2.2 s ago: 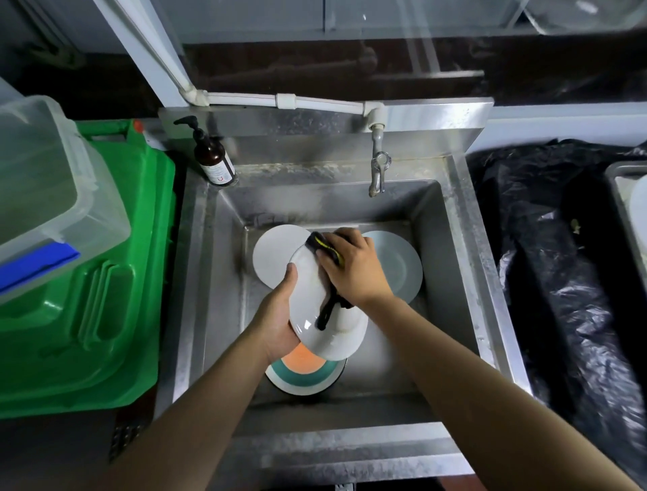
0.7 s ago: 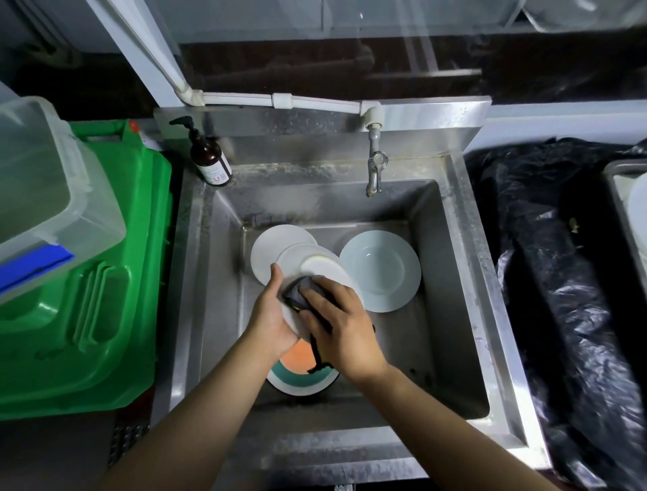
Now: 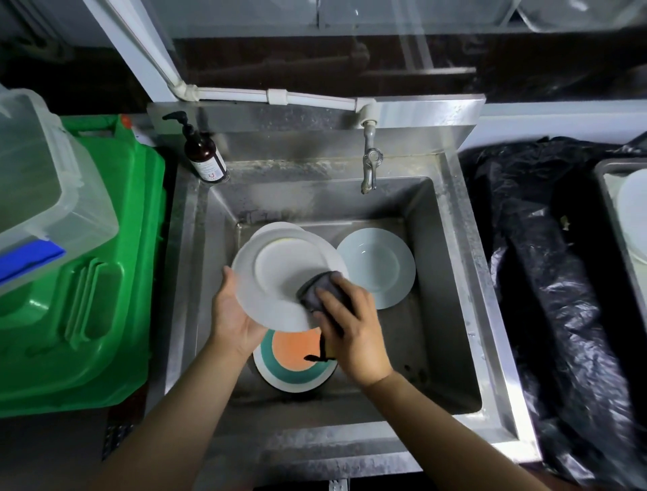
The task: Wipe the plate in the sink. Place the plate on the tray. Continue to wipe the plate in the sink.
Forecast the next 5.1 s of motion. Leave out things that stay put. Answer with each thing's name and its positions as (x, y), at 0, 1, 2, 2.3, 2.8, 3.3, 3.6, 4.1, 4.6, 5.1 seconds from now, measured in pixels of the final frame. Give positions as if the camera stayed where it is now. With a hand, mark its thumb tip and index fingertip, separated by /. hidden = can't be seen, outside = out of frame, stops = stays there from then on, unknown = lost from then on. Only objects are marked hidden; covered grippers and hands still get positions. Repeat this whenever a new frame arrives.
gray and yellow cleaning cloth: (323, 299) (350, 322) outside outside outside outside outside (474, 274) (325, 310) (324, 308)
small white plate: (288, 279) (301, 287) outside outside outside outside outside outside stops
small white plate: (275, 230) (275, 230) (275, 230) (275, 230) (275, 230) (275, 230) (275, 230) (275, 230) (275, 230) (282, 257)
left hand: (232, 263)/(274, 257) (304, 327)/(337, 298) (585, 293)/(581, 266) outside/(640, 273) outside/(644, 253) (599, 261)/(586, 249) (579, 259)/(567, 250) (391, 254)/(381, 259) (265, 282)/(262, 284) (266, 270)/(257, 275)
right hand: (321, 308)/(323, 289) (342, 296)/(347, 293) outside outside outside outside outside (482, 231)/(477, 249) (325, 292)/(325, 296) (332, 289)/(328, 291)

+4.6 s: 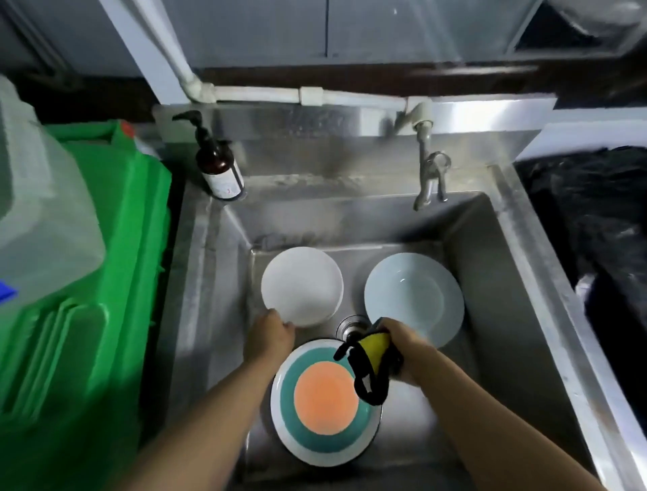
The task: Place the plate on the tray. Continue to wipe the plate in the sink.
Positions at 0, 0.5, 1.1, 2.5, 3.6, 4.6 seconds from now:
gray and yellow cleaning cloth: (370, 359) (359, 353) (391, 356) (409, 314) (411, 308) (424, 323)
small white plate: (302, 285) (303, 288) (319, 294) (431, 301) (407, 327) (388, 311)
left hand: (288, 321)/(284, 324) (285, 305)/(274, 311) (286, 300)/(283, 292) (376, 293)/(371, 277) (349, 300)/(364, 287) (326, 282)/(335, 270)
right hand: (369, 336)/(367, 340) (368, 329)/(363, 331) (406, 342)/(398, 337) (407, 360)/(398, 320) (412, 335)/(410, 303) (428, 343)/(425, 318)

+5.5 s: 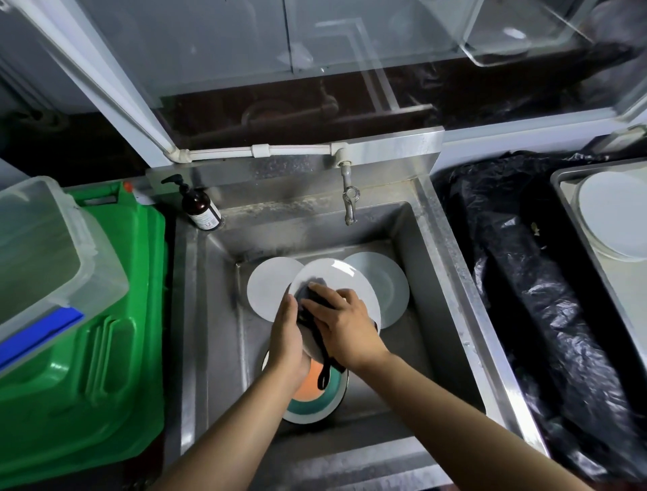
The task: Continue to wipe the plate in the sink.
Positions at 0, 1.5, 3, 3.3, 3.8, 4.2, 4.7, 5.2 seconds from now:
gray and yellow cleaning cloth: (314, 309) (332, 327) (325, 343) (329, 332) (302, 313) (327, 297) (335, 296) (330, 304)
small white plate: (334, 309) (323, 310) (313, 330) (317, 332) (328, 334) (324, 344) (322, 336) (315, 327)
left hand: (295, 296)/(321, 298) (285, 289)/(295, 286) (282, 295)/(322, 312) (284, 303)/(323, 312) (278, 308)/(323, 312) (273, 314)/(316, 313) (269, 309)/(313, 310) (263, 305)/(309, 306)
right hand: (313, 315)/(302, 302) (334, 339)/(329, 317) (338, 344)/(322, 328) (322, 337)/(325, 315) (304, 339)/(290, 317) (327, 307)/(325, 284) (335, 301)/(335, 284) (323, 329)/(317, 306)

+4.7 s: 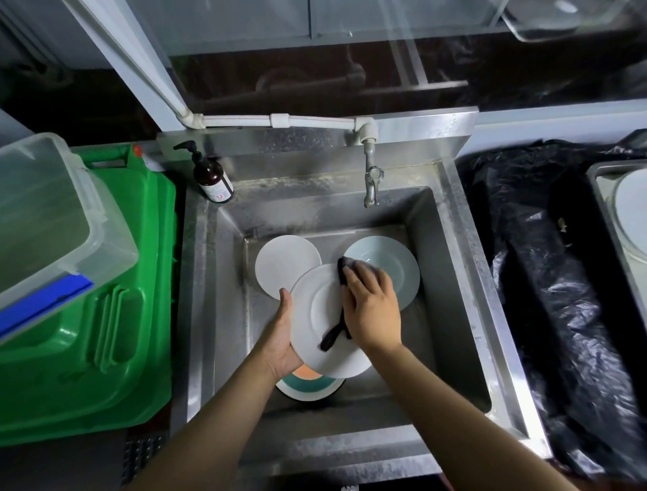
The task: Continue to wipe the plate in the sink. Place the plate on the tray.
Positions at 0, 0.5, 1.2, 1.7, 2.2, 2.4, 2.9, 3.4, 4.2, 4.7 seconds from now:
gray and yellow cleaning cloth: (350, 280) (345, 289) (310, 311) (358, 287) (349, 301) (348, 330) (357, 345) (386, 342) (641, 313) outside
small white plate: (334, 320) (326, 310) (332, 299) (316, 308) (316, 319) (317, 327) (312, 314) (347, 300) (535, 241) outside
left hand: (281, 289)/(325, 293) (276, 284)/(322, 289) (276, 283)/(329, 299) (264, 289)/(304, 285) (279, 305)/(309, 305) (299, 302)/(307, 303) (326, 346)/(340, 322) (303, 314)/(302, 311) (519, 246)/(509, 235) outside
right hand: (350, 286)/(351, 268) (336, 313)/(331, 290) (311, 345)/(294, 324) (360, 296)/(356, 281) (349, 311)/(345, 297) (356, 310)/(349, 293) (348, 312)/(358, 315) (386, 315)/(390, 322) (640, 276)/(636, 283) outside

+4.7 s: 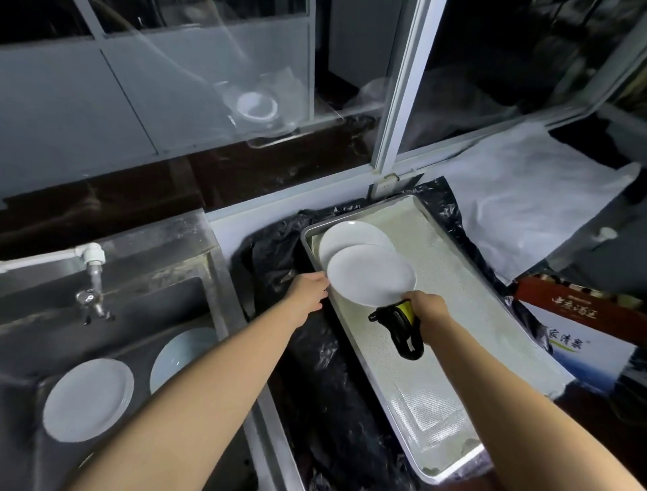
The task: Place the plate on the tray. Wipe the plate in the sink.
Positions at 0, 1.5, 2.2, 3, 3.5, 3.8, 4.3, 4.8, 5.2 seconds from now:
gray and yellow cleaning cloth: (400, 326) (373, 336) (123, 431) (138, 407) (139, 409) (102, 423) outside (0, 412) (31, 414)
small white plate: (371, 274) (356, 252) stops
small white plate: (88, 399) (88, 399) (88, 399) (91, 398) (86, 399) (61, 421) (29, 432) (15, 458) (18, 461)
left hand: (327, 280)/(325, 273) (334, 309)/(344, 286) (36, 438)/(43, 441) (60, 429)/(61, 428) (51, 420)/(47, 412) (4, 444)/(5, 433) outside outside outside
right hand: (403, 300)/(406, 305) (377, 312)/(377, 316) (122, 403)/(130, 400) (139, 394)/(143, 387) (144, 395)/(141, 389) (104, 415)/(100, 404) outside outside (32, 434)/(24, 413)

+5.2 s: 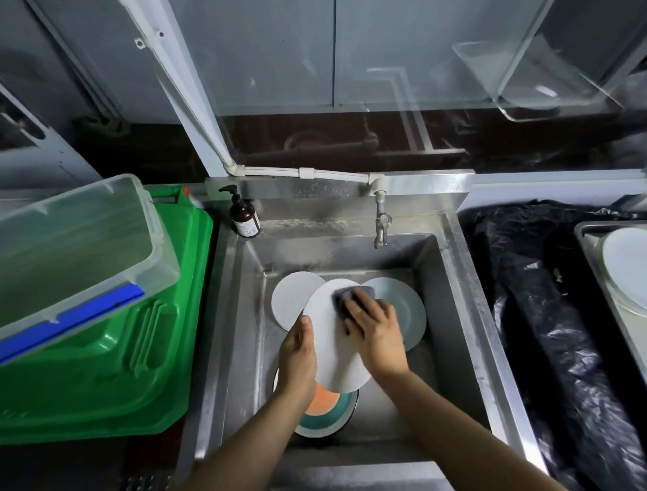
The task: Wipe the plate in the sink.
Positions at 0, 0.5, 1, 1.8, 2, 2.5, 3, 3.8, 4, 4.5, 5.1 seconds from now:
gray and yellow cleaning cloth: (351, 303) (353, 318) (362, 320) (330, 356) (327, 329) (330, 326) (330, 320) (357, 327) (351, 343) (359, 337) (358, 315)
small white plate: (339, 335) (336, 330) (334, 324) (343, 321) (351, 332) (350, 344) (347, 340) (320, 330) (317, 329) (328, 336) (334, 354)
left hand: (304, 315)/(316, 316) (302, 310)/(316, 313) (297, 307)/(311, 309) (307, 305)/(332, 318) (310, 310)/(326, 311) (305, 320)/(322, 326) (301, 319)/(321, 325) (283, 308)/(292, 316) (275, 308)/(287, 315) (298, 316)/(292, 322) (326, 322)/(328, 327)
right hand: (350, 319)/(346, 300) (351, 332)/(350, 312) (363, 334)/(358, 316) (327, 343)/(318, 331) (325, 310)/(316, 296) (333, 319)/(324, 308) (337, 337)/(327, 318) (363, 340)/(353, 325) (345, 373)/(344, 344) (362, 353)/(351, 338) (358, 328)/(348, 300)

